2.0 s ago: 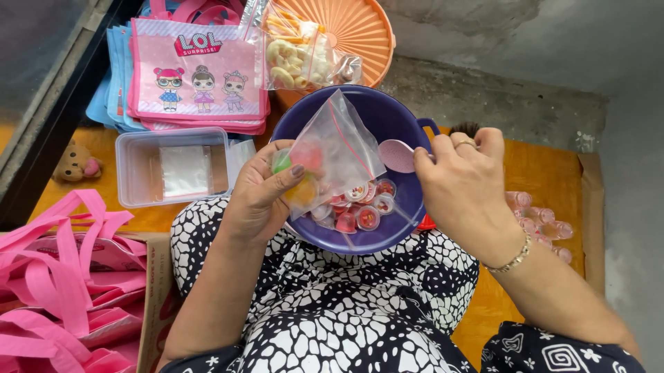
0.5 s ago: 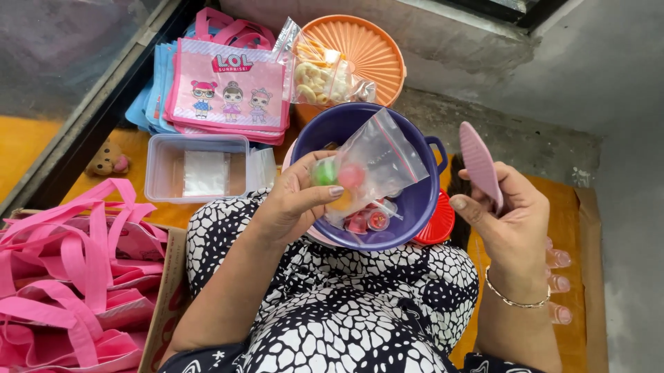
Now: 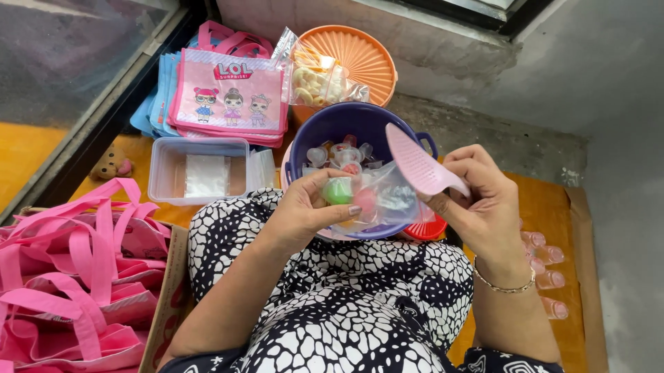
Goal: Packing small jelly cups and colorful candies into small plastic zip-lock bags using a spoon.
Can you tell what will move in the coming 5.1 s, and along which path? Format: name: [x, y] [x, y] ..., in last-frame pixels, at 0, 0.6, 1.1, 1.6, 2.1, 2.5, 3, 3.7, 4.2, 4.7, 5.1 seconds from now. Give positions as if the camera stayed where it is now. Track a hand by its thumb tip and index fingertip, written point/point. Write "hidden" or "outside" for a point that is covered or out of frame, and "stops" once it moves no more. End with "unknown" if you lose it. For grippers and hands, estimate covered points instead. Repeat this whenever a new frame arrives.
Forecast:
clear zip-lock bag with colorful jellies: [368, 197] [358, 218] [355, 189] [352, 195] [347, 180] [314, 152] [327, 154] [326, 152] [331, 145] [335, 144] [327, 130]
pink plastic spoon: [427, 171] [372, 203] [358, 216] [390, 191] [441, 184] [407, 170] [385, 184] [419, 178] [389, 185] [444, 155] [401, 173]
left hand: [355, 214]/[356, 182] [354, 203]/[358, 181] [351, 206]/[356, 174] [347, 192]/[353, 171] [322, 176]/[326, 166] [278, 150]/[292, 140] [293, 153]/[306, 141] [293, 150]/[307, 140] [299, 143]/[314, 132] [313, 156]/[322, 131] [300, 144]/[308, 117]
right hand: [418, 193]/[429, 179] [379, 219]/[374, 200] [369, 223]/[370, 219] [394, 204]/[397, 202] [402, 178]/[408, 174] [430, 189]/[428, 167] [402, 185]/[402, 179] [438, 177]/[442, 176] [442, 207]/[417, 199] [464, 182]/[467, 161] [445, 181]/[431, 178]

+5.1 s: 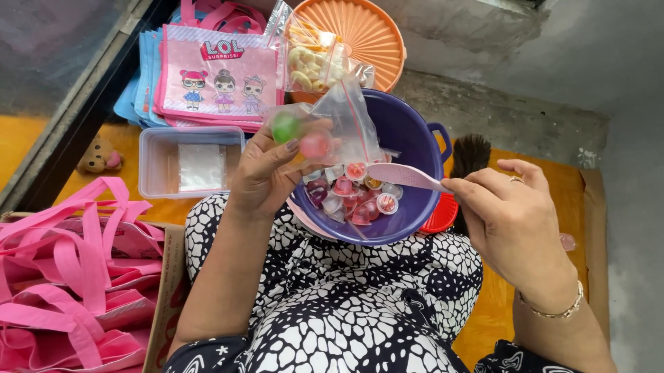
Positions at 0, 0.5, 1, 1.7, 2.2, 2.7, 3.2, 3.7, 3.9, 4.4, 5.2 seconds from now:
clear zip-lock bag with colorful jellies: [327, 130] [321, 125] [325, 128] [331, 129] [333, 126] [329, 123] [328, 127] [316, 128] [293, 131] [296, 147] [342, 181]
pink plastic spoon: [412, 177] [401, 167] [397, 166] [391, 164] [418, 150] [385, 155] [356, 159] [362, 156] [389, 151] [411, 159] [447, 163]
clear whitish jelly cup: hidden hidden hidden hidden hidden hidden hidden hidden [357, 153] [377, 159] [409, 167]
left hand: [295, 147]/[305, 113] [291, 141]/[298, 110] [297, 143]/[302, 115] [304, 151]/[306, 117] [306, 150]/[306, 106] [299, 144]/[303, 106] [296, 144]/[302, 108] [283, 144]/[291, 109] [259, 142]/[270, 115] [265, 159]/[271, 132] [310, 183]/[323, 151]
right hand: [462, 188]/[446, 184] [432, 194]/[424, 182] [395, 134]/[380, 128] [439, 178]/[418, 170] [444, 167]/[435, 151] [396, 146]/[389, 142] [373, 159]/[371, 159] [382, 159]/[372, 149] [421, 159]/[408, 145] [442, 168]/[427, 156] [494, 171]/[471, 157]

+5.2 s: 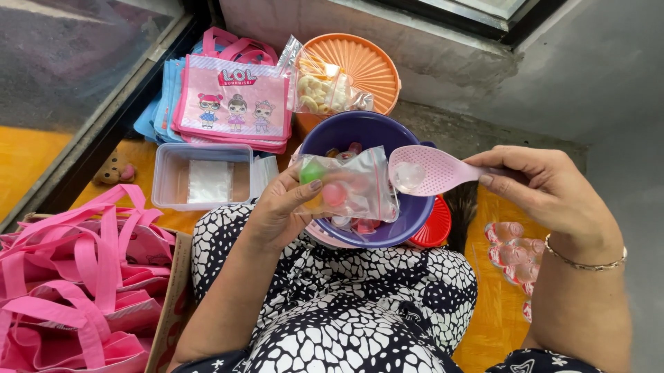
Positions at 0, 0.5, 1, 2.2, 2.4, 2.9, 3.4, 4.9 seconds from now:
pink plastic spoon: [441, 172] [424, 187] [422, 169] [437, 164] [439, 180] [440, 173] [432, 194] [449, 191]
clear whitish jelly cup: [408, 175] [394, 192] [396, 165] [395, 168] [396, 182] [406, 172] [402, 195] [415, 190]
left hand: [321, 187]/[332, 161] [330, 198]/[335, 175] [330, 190]/[334, 163] [341, 186]/[342, 156] [343, 188]/[337, 154] [353, 185]/[344, 168] [336, 173]/[327, 153] [337, 178]/[341, 169]
right hand: [481, 178]/[461, 166] [455, 190]/[435, 180] [461, 177]/[439, 166] [477, 172]/[455, 161] [478, 183]/[457, 174] [477, 183]/[455, 170] [470, 198]/[447, 188] [490, 198]/[465, 185]

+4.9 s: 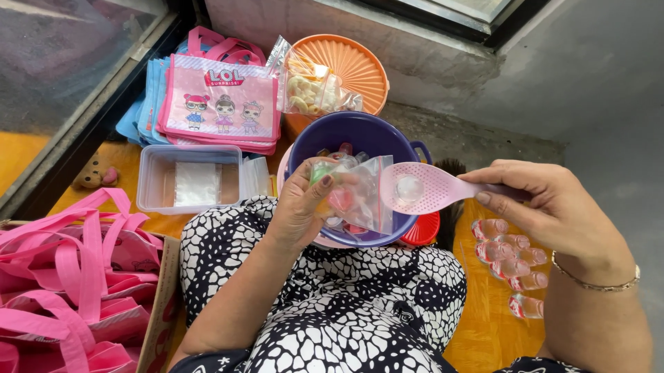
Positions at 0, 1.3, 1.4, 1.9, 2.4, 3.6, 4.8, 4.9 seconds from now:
clear zip-lock bag with colorful jellies: [353, 193] [356, 196] [360, 196] [363, 189] [364, 189] [365, 186] [355, 184] [359, 187]
pink plastic spoon: [441, 189] [436, 195] [429, 196] [429, 185] [423, 180] [439, 166] [406, 131] [419, 122]
clear whitish jelly cup: [408, 189] [401, 196] [399, 198] [402, 186] [402, 187] [391, 179] hidden hidden
left hand: [331, 177]/[334, 168] [343, 183]/[344, 170] [345, 184]/[345, 171] [356, 192]/[341, 162] [353, 186]/[345, 164] [348, 191]/[358, 159] [342, 190]/[348, 156] [347, 191]/[352, 153]
right hand: [480, 194]/[457, 183] [469, 202]/[447, 187] [466, 202]/[442, 188] [465, 193]/[445, 181] [462, 187]/[440, 177] [467, 170]/[463, 164] [382, 170]/[390, 160] [394, 166]/[396, 157]

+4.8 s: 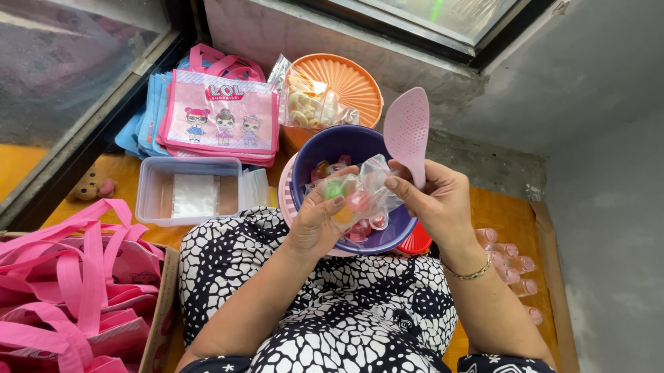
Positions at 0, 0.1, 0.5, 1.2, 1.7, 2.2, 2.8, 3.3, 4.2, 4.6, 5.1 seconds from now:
clear zip-lock bag with colorful jellies: [361, 192] [365, 194] [368, 196] [366, 200] [368, 201] [371, 211] [372, 203] [389, 209] [412, 223] [370, 205] [318, 183]
pink plastic spoon: [410, 142] [421, 134] [407, 144] [385, 154] [396, 149] [383, 159] [398, 154] [403, 165] [446, 165] [408, 142] [420, 211]
left hand: [349, 197]/[354, 166] [354, 198]/[358, 163] [360, 202]/[361, 171] [366, 209]/[363, 174] [362, 203]/[363, 172] [373, 211]/[375, 182] [368, 207]/[369, 196] [396, 199]/[393, 196] [431, 242]/[425, 190] [382, 220]/[380, 203] [338, 191]/[330, 175]
right hand: [387, 178]/[394, 168] [398, 174]/[400, 166] [394, 187]/[396, 182] [380, 204]/[388, 179] [385, 188]/[392, 181] [381, 198]/[383, 190] [385, 195]/[390, 183] [400, 201]/[407, 198] [431, 212]/[437, 202] [407, 188]/[410, 182] [427, 237]/[427, 241]

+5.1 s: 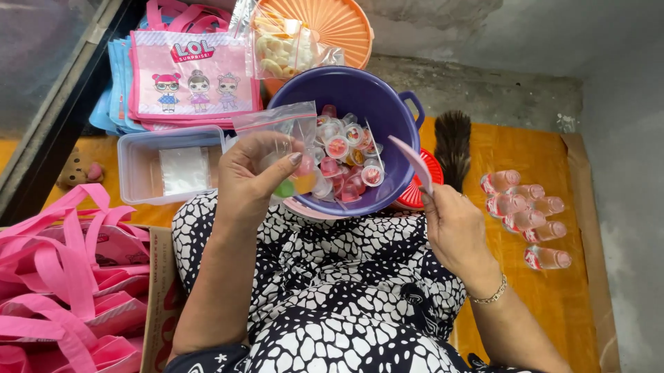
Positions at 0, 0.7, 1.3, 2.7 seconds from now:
clear zip-lock bag with colorful jellies: [280, 148] [262, 158] [300, 149] [309, 171]
pink plastic spoon: [415, 166] [446, 127] [518, 85] [414, 171]
purple bowl of jelly cups: [343, 141] [361, 142] [455, 75] [389, 91]
left hand: [304, 155]/[295, 137] [288, 164]/[284, 145] [312, 156]/[309, 145] [327, 173]/[320, 158]
right hand: [424, 195]/[424, 199] [420, 176]/[428, 180] [481, 117]/[486, 122] [432, 187]/[429, 178]

